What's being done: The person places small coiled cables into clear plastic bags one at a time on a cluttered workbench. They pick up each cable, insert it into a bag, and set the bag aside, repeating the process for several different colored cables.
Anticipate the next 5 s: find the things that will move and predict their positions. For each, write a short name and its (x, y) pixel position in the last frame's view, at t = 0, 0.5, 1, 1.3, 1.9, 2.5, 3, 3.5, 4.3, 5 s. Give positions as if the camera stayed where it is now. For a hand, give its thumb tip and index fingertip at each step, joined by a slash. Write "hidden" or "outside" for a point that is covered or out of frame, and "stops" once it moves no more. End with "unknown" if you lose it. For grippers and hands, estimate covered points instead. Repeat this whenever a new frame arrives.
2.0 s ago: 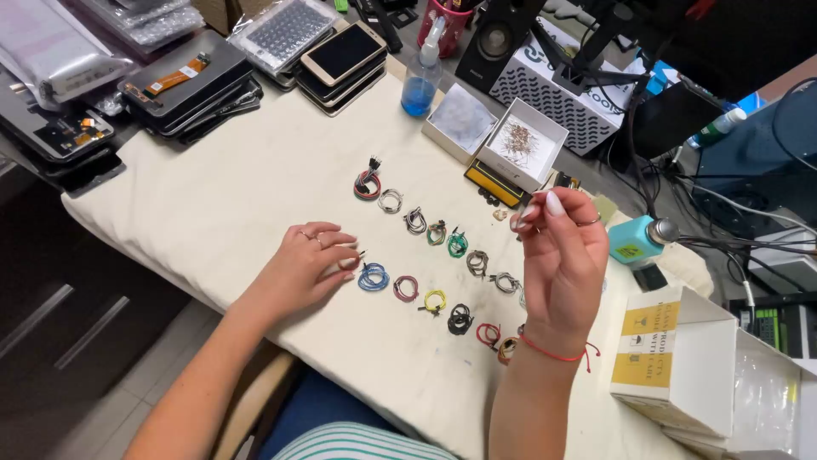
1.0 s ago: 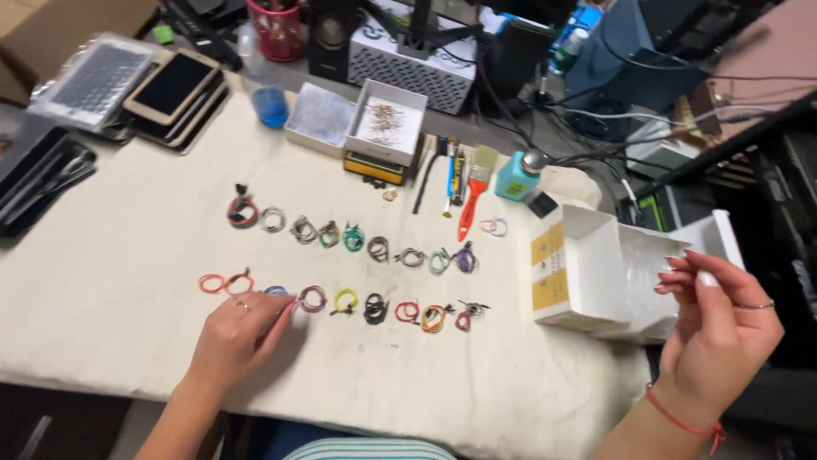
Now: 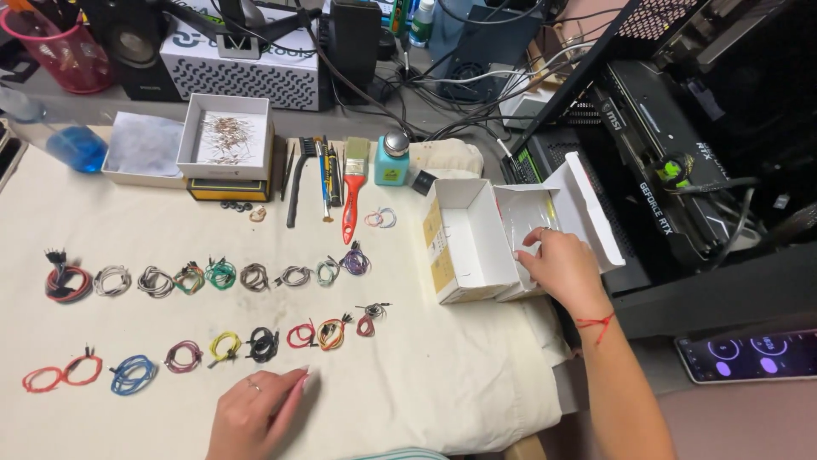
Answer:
clear plastic bag: hidden (528, 229) (533, 227) (436, 295) (345, 398) (137, 337) (44, 370) (227, 352) (202, 379) (225, 399)
left hand: (301, 382)/(302, 373) (296, 381)/(301, 370) (297, 379)/(302, 369) (377, 380)/(348, 336) (320, 381)/(310, 389) (104, 336)/(107, 357) (50, 426)/(63, 396) (265, 363)/(275, 356) (306, 399)/(299, 357) (305, 404)/(311, 324)
right hand: (519, 254)/(527, 248) (535, 239)/(536, 244) (568, 219)/(553, 239) (478, 273)/(476, 301) (410, 393)/(406, 377) (314, 446)/(321, 444) (341, 387)/(342, 384) (360, 362)/(355, 357) (317, 397)/(311, 396) (343, 401)/(336, 397)

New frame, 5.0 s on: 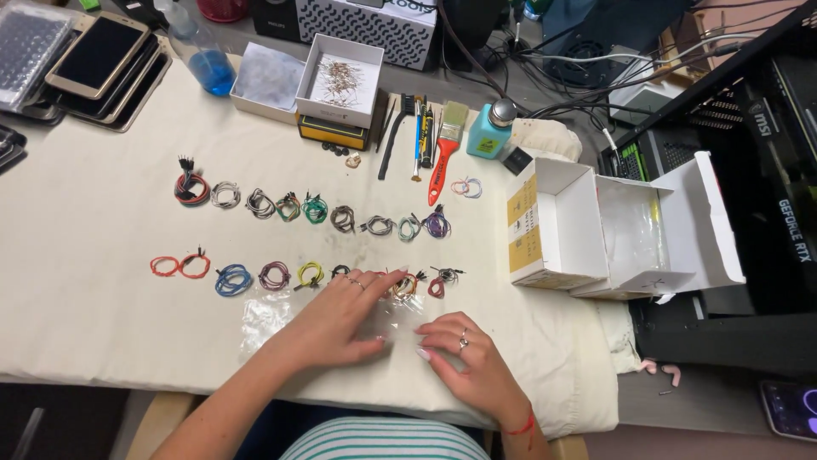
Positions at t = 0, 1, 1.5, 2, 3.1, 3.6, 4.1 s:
coiled dark red and black-white cable bundle: (440, 282) (442, 282) (440, 286) (451, 279) (475, 297) (476, 299) (480, 290)
left hand: (386, 345)/(404, 273) (391, 316)/(386, 253) (391, 315)/(388, 259) (391, 316)/(389, 263) stops
right hand: (424, 351)/(418, 345) (450, 279)/(458, 271) (448, 288)/(457, 274) (459, 283)/(466, 277) (487, 296)/(488, 296) (485, 289)/(496, 295) (496, 279)/(500, 280)

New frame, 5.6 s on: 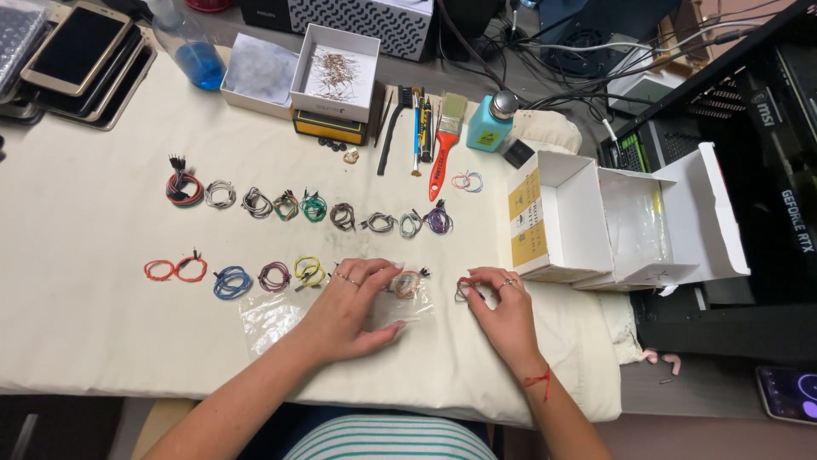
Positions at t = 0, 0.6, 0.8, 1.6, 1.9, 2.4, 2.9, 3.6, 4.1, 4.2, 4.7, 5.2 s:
clear plastic bag: (325, 313) (325, 313) (325, 313) (324, 310) (325, 309) (323, 310) (323, 310) (397, 306) (430, 265) (431, 262) (450, 247) (475, 194)
coiled dark red and black-white cable bundle: (470, 291) (446, 294) (438, 297) (417, 283) (426, 279) (414, 292) (391, 285) (383, 337) (404, 300) (403, 301) (408, 294) (444, 286)
left hand: (400, 325)/(401, 270) (401, 323)/(399, 265) (400, 324)/(399, 266) (402, 330)/(404, 269) (400, 330)/(405, 268) (400, 328)/(404, 265) (398, 323)/(394, 261) (383, 290)/(381, 282) (394, 256)/(399, 249) (396, 253)/(403, 250) (394, 248)/(403, 243) (423, 300)/(427, 287)
right hand: (466, 290)/(470, 282) (445, 292)/(446, 278) (436, 292)/(436, 285) (417, 285)/(414, 271) (417, 280)/(420, 262) (413, 294)/(412, 277) (405, 291)/(391, 271) (446, 286)/(448, 280) (439, 281)/(434, 254) (466, 271)/(450, 238) (436, 295)/(432, 283) (484, 267)/(469, 256)

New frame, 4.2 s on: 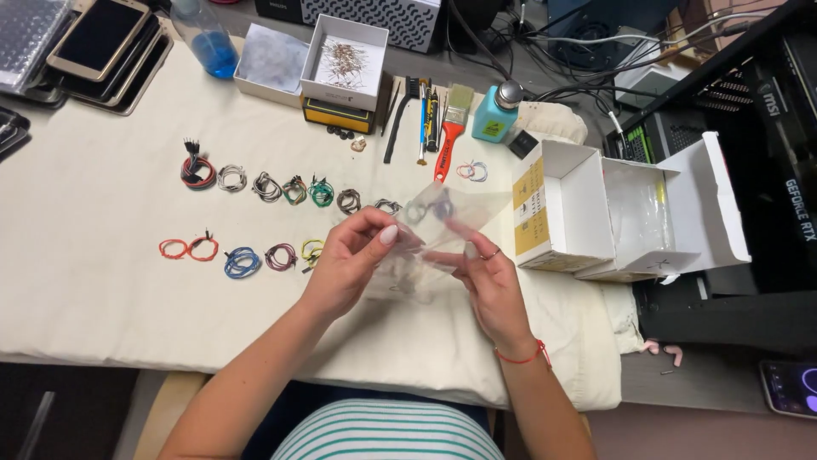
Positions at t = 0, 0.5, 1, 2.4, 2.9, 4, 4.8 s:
clear plastic bag: (431, 240) (450, 227) (476, 176) (444, 237) (443, 234) (426, 274) (437, 314)
coiled dark red and black-white cable bundle: (403, 277) (409, 271) (444, 266) (430, 257) (425, 254) (424, 281) (439, 283)
left hand: (398, 229)/(405, 227) (395, 223)/(404, 219) (424, 278)/(428, 266) (411, 238)/(420, 236) (404, 236)/(410, 237) (396, 279)/(395, 270) (406, 273)/(407, 272)
right hand: (466, 250)/(451, 220) (437, 277)/(434, 265) (484, 248)/(469, 238) (470, 250)/(462, 253) (461, 251)/(454, 257) (474, 305)/(467, 298) (488, 284)/(480, 288)

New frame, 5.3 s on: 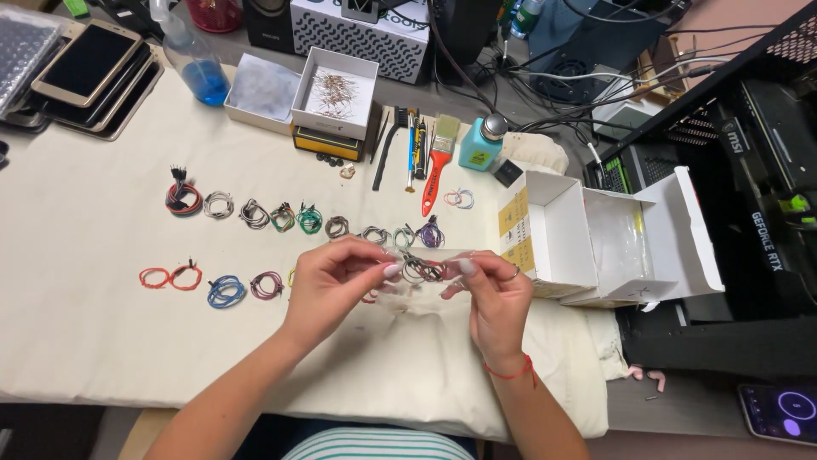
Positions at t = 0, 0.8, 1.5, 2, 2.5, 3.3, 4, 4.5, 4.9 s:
clear plastic bag: (421, 291) (410, 280) (401, 319) (401, 315) (399, 312) (405, 298) (399, 290) (404, 287) (406, 281)
coiled dark red and black-white cable bundle: (423, 268) (405, 261) (408, 287) (408, 282) (406, 269) (407, 267) (406, 255) (409, 250) (411, 249)
left hand: (393, 271)/(390, 260) (409, 279)/(405, 242) (405, 284)/(411, 274) (405, 276)/(408, 270) (398, 264)/(395, 232) (384, 258)/(398, 250) (395, 262)/(389, 224) (397, 267)/(396, 234) (398, 264)/(401, 250)
right hand: (466, 262)/(462, 263) (427, 268)/(441, 235) (419, 277)/(423, 276) (422, 273)/(426, 272) (414, 276)/(417, 259) (439, 265)/(431, 260) (445, 257)/(425, 253) (428, 258)/(438, 229) (430, 258)/(445, 233)

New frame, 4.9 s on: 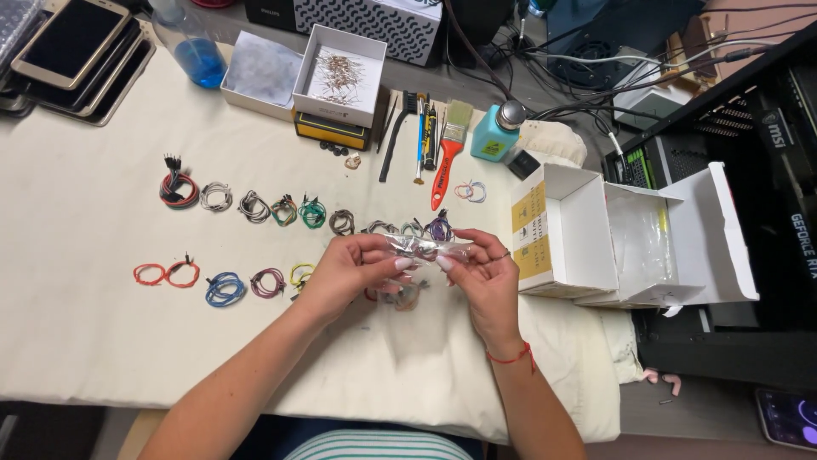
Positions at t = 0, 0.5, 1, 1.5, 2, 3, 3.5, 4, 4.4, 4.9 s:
clear plastic bag: (416, 284) (423, 297) (424, 302) (421, 302) (419, 294) (437, 250) (422, 263) (416, 265) (417, 267) (419, 270)
coiled dark red and black-white cable bundle: (421, 249) (426, 253) (424, 263) (421, 261) (421, 260) (439, 237) (432, 246) (421, 253) (422, 254) (423, 260)
left hand: (408, 267)/(410, 250) (405, 263)/(414, 244) (389, 248)/(418, 244) (411, 272)/(411, 241) (411, 271)/(410, 235) (387, 291)/(412, 256) (390, 281)/(408, 240) (402, 259)/(392, 258) (405, 260)/(392, 258) (408, 266)/(388, 248)
right hand: (442, 260)/(458, 232) (454, 262)/(449, 245) (466, 265)/(451, 260) (471, 269)/(440, 252) (432, 269)/(430, 248) (465, 255)/(468, 244) (469, 256)/(456, 251) (458, 263)/(437, 261) (450, 271)/(441, 257) (436, 265)/(438, 254)

